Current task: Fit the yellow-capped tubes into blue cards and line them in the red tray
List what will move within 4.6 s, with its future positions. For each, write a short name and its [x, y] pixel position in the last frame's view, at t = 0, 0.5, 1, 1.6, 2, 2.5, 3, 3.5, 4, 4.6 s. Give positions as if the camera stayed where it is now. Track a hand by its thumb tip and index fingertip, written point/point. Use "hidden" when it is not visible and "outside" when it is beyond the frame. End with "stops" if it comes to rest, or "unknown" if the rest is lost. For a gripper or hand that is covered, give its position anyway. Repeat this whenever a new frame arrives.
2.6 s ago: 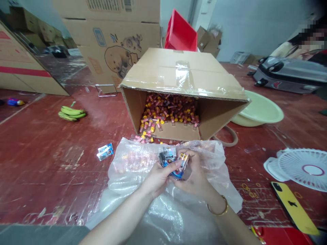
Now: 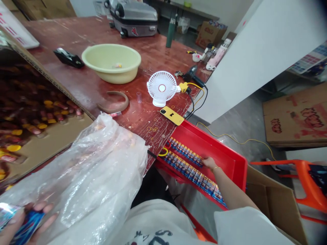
large open cardboard box of tubes: [33, 112] [33, 112] [33, 112] outside outside outside outside outside outside hidden

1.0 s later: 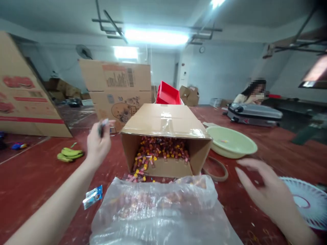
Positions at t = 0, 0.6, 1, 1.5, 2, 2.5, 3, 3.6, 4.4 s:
large open cardboard box of tubes: [165, 140] [168, 138] [170, 138] [171, 135] [172, 131] [172, 135] [173, 145] [165, 136] [164, 140]
stack of blue cards: [104, 129] [132, 116] [132, 119] [122, 131] [117, 143] [103, 161] [86, 192] [125, 126] [145, 196]
left hand: [112, 124]/[115, 122] [131, 121]/[129, 119] [128, 125]/[129, 121] [119, 137]/[121, 132] [115, 144]/[115, 141] [105, 158]/[105, 157] [94, 180]/[94, 180] [123, 130]/[123, 129] [154, 187]/[157, 190]
right hand: [230, 156]/[231, 149] [193, 123]/[200, 129] [194, 124]/[204, 130] [205, 136]/[216, 144] [211, 145]/[223, 151] [218, 162]/[232, 163] [228, 185]/[241, 184] [203, 134]/[212, 141] [164, 181]/[162, 177]

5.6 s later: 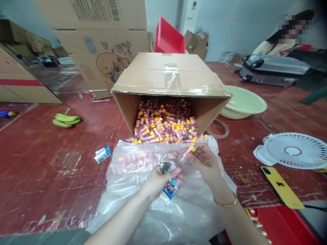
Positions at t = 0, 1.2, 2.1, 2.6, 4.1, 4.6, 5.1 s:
stack of blue cards: [170, 177] [171, 172] [173, 172] [181, 169] hidden hidden [195, 172]
yellow-capped tube: [187, 153] [188, 155] [182, 167] [195, 170] outside outside outside
left hand: [181, 168]/[179, 172] [181, 171]/[177, 177] [183, 166]/[184, 167] [195, 171]/[193, 168] unknown
right hand: [189, 155]/[196, 151] [188, 154]/[193, 155] [185, 157]/[186, 160] [186, 183]/[196, 163] outside outside outside

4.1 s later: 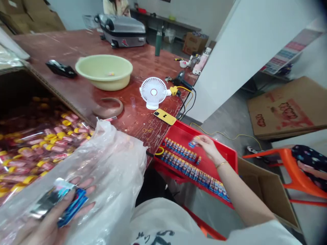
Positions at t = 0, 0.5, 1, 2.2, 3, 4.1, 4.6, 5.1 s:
stack of blue cards: hidden hidden [60, 204] [32, 224] [37, 222] hidden [59, 200] [42, 216]
yellow-capped tube: [193, 144] [201, 160] [201, 163] [201, 163] [201, 163] [201, 163] hidden hidden
yellow-capped tube: hidden hidden hidden [21, 174] [37, 206] hidden [195, 164] hidden
right hand: [193, 139]/[193, 139] [200, 154]/[201, 154] [201, 149]/[203, 149] [22, 181]/[19, 158] [41, 227]/[40, 190] unknown

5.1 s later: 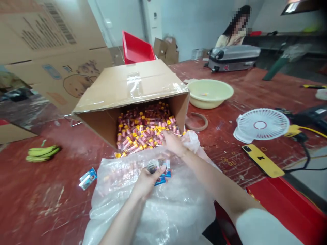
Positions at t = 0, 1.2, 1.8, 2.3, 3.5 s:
yellow-capped tube: hidden [175, 149] [174, 153] [178, 162] [170, 159]
left hand: [168, 166]/[168, 170] [172, 170]/[167, 160] [173, 174]/[170, 167] [168, 165]/[168, 167] [170, 165]/[173, 163]

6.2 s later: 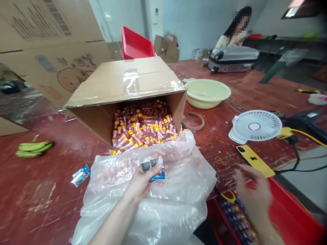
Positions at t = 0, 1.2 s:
left hand: [164, 166]/[162, 163] [161, 173]/[157, 173]
right hand: [238, 173]/[241, 168] [162, 157]/[164, 150]

